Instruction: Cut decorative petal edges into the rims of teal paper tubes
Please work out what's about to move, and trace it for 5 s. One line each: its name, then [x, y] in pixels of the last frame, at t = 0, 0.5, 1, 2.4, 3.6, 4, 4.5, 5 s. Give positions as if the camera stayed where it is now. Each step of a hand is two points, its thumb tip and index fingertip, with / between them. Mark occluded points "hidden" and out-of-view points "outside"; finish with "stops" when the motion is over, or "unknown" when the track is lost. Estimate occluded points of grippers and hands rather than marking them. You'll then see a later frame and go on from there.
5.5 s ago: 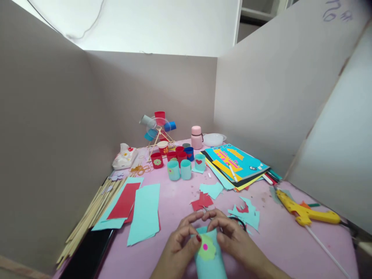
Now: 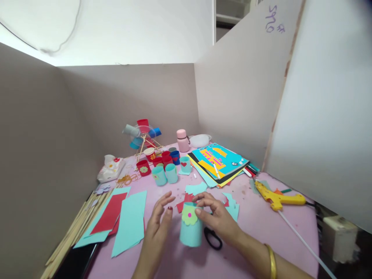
teal paper tube with green flower: [191, 226] [198, 243] [199, 254] [147, 185] [140, 182] stops
black-handled scissors: [209, 234] [209, 234] [209, 234] [209, 234] [209, 234] [204, 230] [221, 211] [242, 179]
left hand: [172, 209]/[177, 200] [188, 226]/[185, 233] [191, 233]/[187, 242] [146, 183]/[145, 181] [167, 206]/[156, 190] [176, 221]/[173, 203] [180, 225]/[175, 205] [205, 223]/[205, 203]
right hand: [194, 209]/[195, 214] [197, 223]/[197, 228] [195, 227]/[197, 239] [202, 205]/[200, 206] [207, 195]/[206, 199] [211, 219]/[206, 211] [221, 206]/[216, 196] [237, 179]/[238, 176]

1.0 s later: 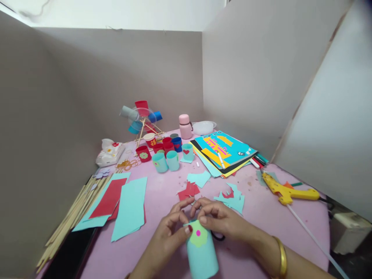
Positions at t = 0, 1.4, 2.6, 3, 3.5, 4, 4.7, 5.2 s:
teal paper tube with green flower: [201, 249] [145, 172] [138, 169] stops
black-handled scissors: [215, 233] [215, 233] [215, 233] [210, 228] [231, 208] [252, 171] [231, 178] [213, 192]
left hand: [193, 226]/[188, 234] [144, 171]/[143, 169] [166, 196]/[155, 178] [176, 210]/[172, 192] [180, 214]/[175, 195] [206, 213]/[207, 193] [201, 226]/[211, 214] [188, 223]/[189, 240]
right hand: [198, 222]/[199, 233] [205, 196]/[202, 197] [210, 185]/[208, 190] [213, 210]/[208, 201] [225, 198]/[220, 187] [243, 170]/[244, 167] [230, 180]/[231, 175] [219, 195]/[216, 192]

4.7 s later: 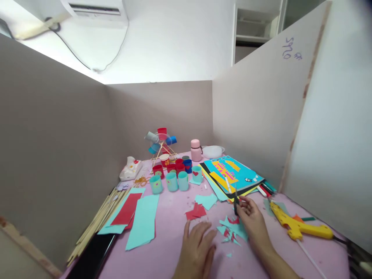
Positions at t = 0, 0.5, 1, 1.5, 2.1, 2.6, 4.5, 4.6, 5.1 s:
black-handled scissors: [236, 200] [221, 213] [217, 215] [217, 215] [217, 215] [217, 215] [223, 214] [222, 210] [231, 204]
left hand: [208, 247]/[217, 235] [196, 239]/[196, 256] [198, 245]/[199, 262] [204, 251]/[202, 266] [196, 242]/[197, 255] [196, 245]/[196, 255] unknown
right hand: [236, 204]/[239, 199] [226, 219]/[224, 215] [211, 201]/[216, 211] [196, 246]/[201, 254] [203, 205]/[210, 216] [220, 192]/[226, 203] [234, 224]/[226, 213] [232, 221]/[223, 207] [230, 206]/[229, 198]

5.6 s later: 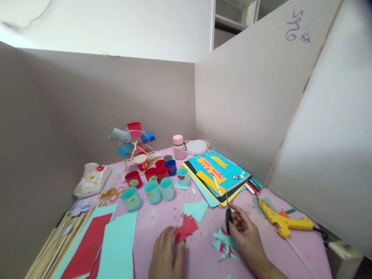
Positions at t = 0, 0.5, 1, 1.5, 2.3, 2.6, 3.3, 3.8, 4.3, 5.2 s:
small red paper strip: [181, 218] [173, 212] [175, 221] [175, 221] [187, 226] [186, 241] [196, 259] [187, 235] [191, 224] [208, 270]
small red paper strip: [183, 233] [183, 233] [183, 233] [189, 227] [170, 227] [174, 240] [190, 263] [187, 250] [185, 245] [198, 273]
right hand: [228, 219]/[228, 205] [226, 228]/[222, 210] [228, 222]/[222, 209] [208, 228]/[204, 225] [184, 217]/[183, 225] [182, 234]/[182, 245] [180, 240]/[186, 253] [191, 229]/[197, 243] [194, 225]/[198, 231] [193, 250]/[187, 245]

